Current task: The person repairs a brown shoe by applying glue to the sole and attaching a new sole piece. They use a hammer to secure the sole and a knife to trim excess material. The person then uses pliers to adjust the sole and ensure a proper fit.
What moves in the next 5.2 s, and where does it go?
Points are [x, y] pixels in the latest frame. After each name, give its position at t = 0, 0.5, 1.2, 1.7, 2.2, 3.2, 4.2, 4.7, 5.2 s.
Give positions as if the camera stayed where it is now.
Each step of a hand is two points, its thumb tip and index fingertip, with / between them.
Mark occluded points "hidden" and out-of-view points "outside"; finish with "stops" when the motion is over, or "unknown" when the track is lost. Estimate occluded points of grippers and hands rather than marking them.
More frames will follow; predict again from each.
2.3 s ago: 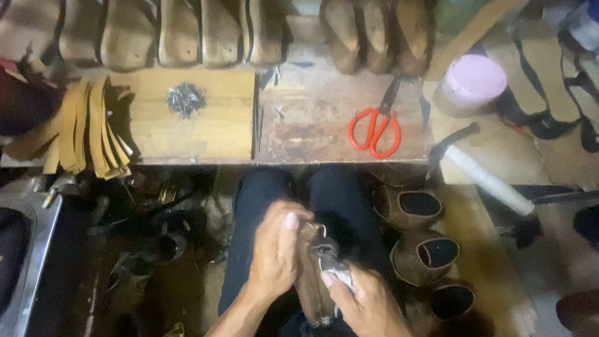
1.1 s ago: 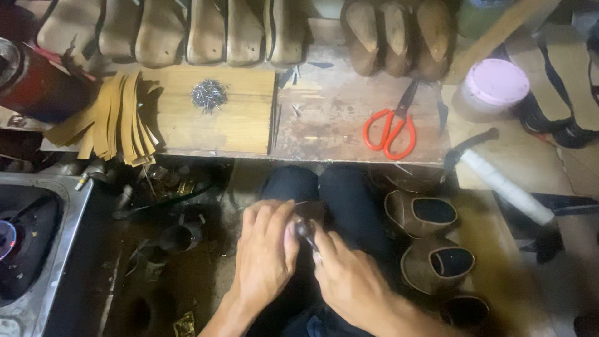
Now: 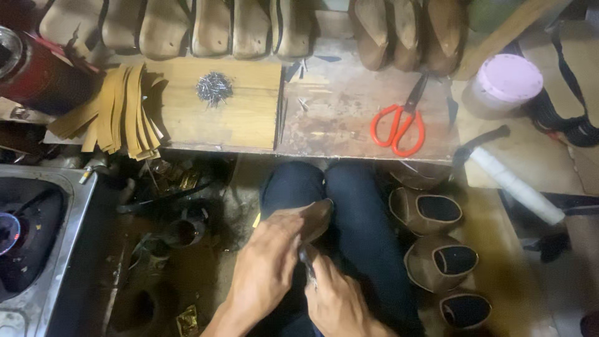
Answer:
brown shoe on a last: [301, 225] [310, 213] [312, 200] [315, 203] [314, 205] [314, 201] [315, 202] [335, 198] [335, 198]
pliers with white-wrapped handles: [308, 264] [351, 311] [350, 303] stops
hammer with white-wrapped handle: [508, 179] [508, 179] [487, 164] [413, 234] [350, 260] [301, 244] [360, 235] [464, 255] [471, 273]
left hand: [294, 242]/[299, 220] [265, 207]/[275, 196] [288, 227]/[284, 193] [290, 229]/[282, 189] [288, 232]/[272, 193] [285, 228]/[272, 190] [291, 225]/[274, 188] [312, 202]/[319, 173] [313, 203]/[317, 175]
right hand: [311, 276]/[311, 243] [360, 314]/[342, 283] [481, 167]/[493, 148] [419, 237]/[408, 197] [325, 262]/[315, 233] [301, 253]/[300, 229] [343, 239]/[339, 235] [531, 237]/[544, 209] [526, 217]/[554, 198]

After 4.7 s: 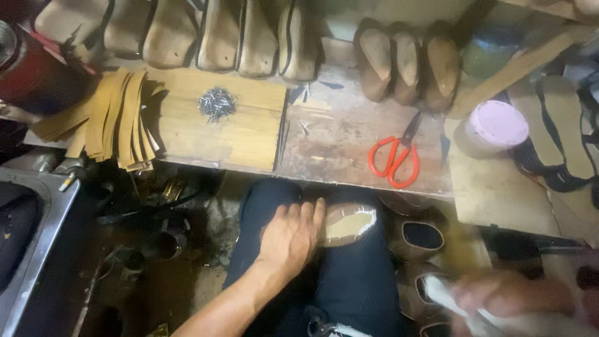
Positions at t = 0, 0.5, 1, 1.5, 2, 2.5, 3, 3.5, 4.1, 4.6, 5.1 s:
brown shoe on a last: [332, 226] [333, 226] [331, 242] [347, 278] [349, 256] [339, 233] [335, 236] [337, 234] [332, 235] [329, 241] [330, 245]
hammer with white-wrapped handle: [468, 304] [469, 317] [406, 287] [425, 318] [429, 320] [391, 257] [390, 250] [427, 271] [415, 259] [493, 211] [470, 201]
left hand: [309, 228]/[318, 199] [310, 230]/[316, 201] [323, 256]/[318, 237] [335, 309]/[337, 257] [320, 290]/[335, 250] [317, 255]/[334, 231] [312, 254]/[325, 236] [313, 259]/[325, 235] [313, 259]/[320, 234] [322, 268]/[321, 241] [330, 282]/[326, 225]
right hand: [530, 291]/[541, 263] [520, 266]/[545, 248] [388, 295]/[400, 273] [403, 325]/[415, 309] [401, 323]/[414, 306] [374, 259]/[381, 248] [373, 263]/[382, 251] [401, 274]/[410, 251] [396, 269]/[406, 264] [480, 215]/[488, 191] [461, 180]/[467, 169]

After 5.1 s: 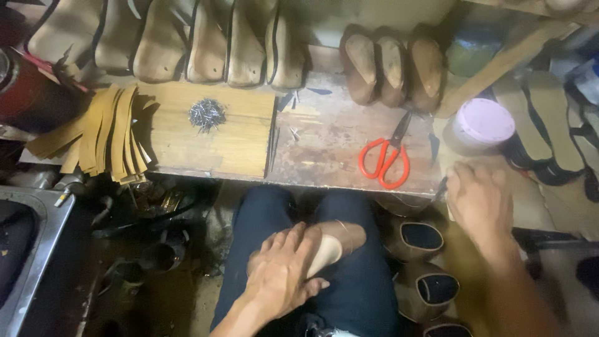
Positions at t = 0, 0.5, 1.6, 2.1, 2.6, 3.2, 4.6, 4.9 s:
brown shoe on a last: [320, 248] [299, 244] stops
hammer with white-wrapped handle: [459, 198] [452, 192] [483, 213] stops
tan sole strip: hidden hidden [86, 129] [72, 104] [289, 245] [325, 222] [299, 275] [298, 259]
tan sole strip: hidden hidden [91, 129] [79, 104] [286, 243] [264, 218] [103, 136] [103, 136]
left hand: [322, 285]/[317, 228] [231, 210]/[227, 196] [106, 134]/[92, 148] [61, 146]/[57, 134] [242, 247]/[255, 222] [219, 240]/[225, 225] [251, 270]/[248, 263] [251, 268]/[246, 248]
right hand: [450, 178]/[456, 166] [452, 180]/[461, 175] [323, 280]/[321, 266] [315, 259]/[311, 244] [327, 259]/[322, 232] [371, 228]/[372, 213] [332, 261]/[327, 247] [349, 266]/[348, 255]

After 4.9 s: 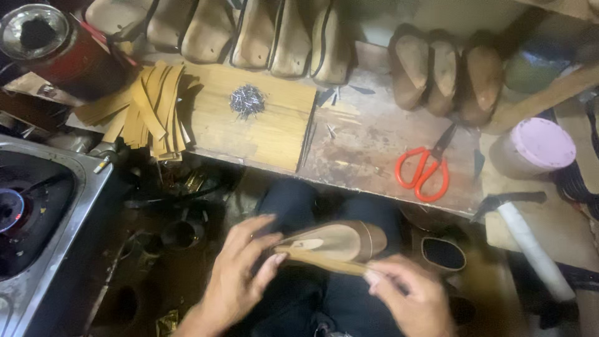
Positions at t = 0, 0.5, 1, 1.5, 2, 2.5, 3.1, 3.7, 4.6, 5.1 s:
brown shoe on a last: [329, 243] [325, 217] [333, 258] [332, 257] [330, 255] [330, 256] [337, 242] [340, 239] [336, 241] [339, 244]
hammer with white-wrapped handle: [530, 242] [530, 242] [530, 242] [530, 242] [530, 242] [530, 242] [518, 230] [375, 274] [421, 283] [417, 308]
tan sole strip: [324, 261] [382, 226] [336, 257] [335, 260] [335, 258] [334, 258] [342, 242] [346, 240] [336, 240] [337, 243]
left hand: [276, 263]/[273, 242] [304, 234]/[308, 207] [288, 225]/[300, 223] [300, 241]/[303, 224] [304, 251]/[304, 222] [303, 249]/[302, 224] [305, 234]/[300, 215] stops
right hand: [374, 277]/[375, 265] [423, 256]/[424, 240] [375, 274]/[373, 264] [371, 277]/[368, 265] [372, 278]/[370, 265] [373, 277]/[371, 266] [505, 231]/[526, 219] [362, 283]/[365, 261] [416, 297]/[416, 276] [411, 302]/[410, 275]

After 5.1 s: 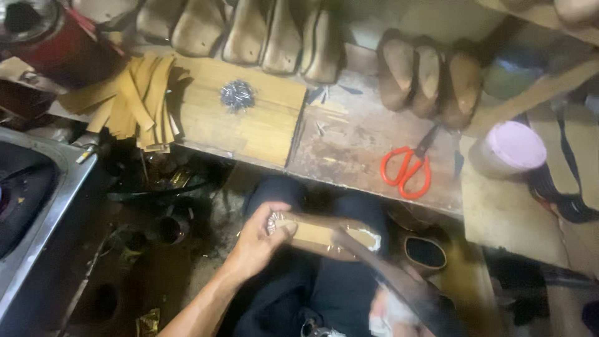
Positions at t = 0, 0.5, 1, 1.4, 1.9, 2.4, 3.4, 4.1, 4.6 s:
brown shoe on a last: [326, 236] [321, 239] [317, 271] [322, 266] [322, 266] [322, 266] [234, 257] [354, 68] [372, 39]
hammer with white-wrapped handle: [398, 295] [407, 247] [494, 215] [503, 237] stops
left hand: [291, 226]/[289, 211] [279, 222]/[284, 218] [308, 285]/[305, 266] outside/[324, 315] [330, 313]/[344, 278] [344, 256]/[345, 222] [227, 306]/[203, 252] [349, 107]/[341, 66] [390, 58]/[369, 26]
right hand: [393, 290]/[393, 265] [396, 256]/[401, 243] [480, 210]/[489, 199] [435, 183]/[443, 172] [442, 180]/[444, 177] [444, 183]/[443, 181] [444, 184]/[443, 189] [445, 181]/[447, 175] [453, 175]/[454, 170]

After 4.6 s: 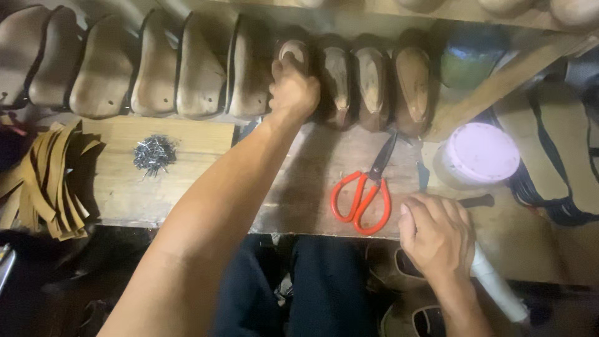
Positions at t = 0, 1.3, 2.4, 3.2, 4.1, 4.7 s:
brown shoe on a last: [294, 61] [295, 82] stops
wooden shoe last: [248, 70] [232, 184] outside [88, 313] [271, 288] [275, 283]
left hand: [317, 78]/[287, 47] [226, 243]/[225, 199] outside outside [216, 291]/[214, 273] [220, 288]/[217, 271]
right hand: [406, 209]/[407, 202] [404, 210]/[406, 202] [378, 206]/[378, 199] outside/[251, 327] [297, 319]/[296, 288] [307, 314]/[312, 291]

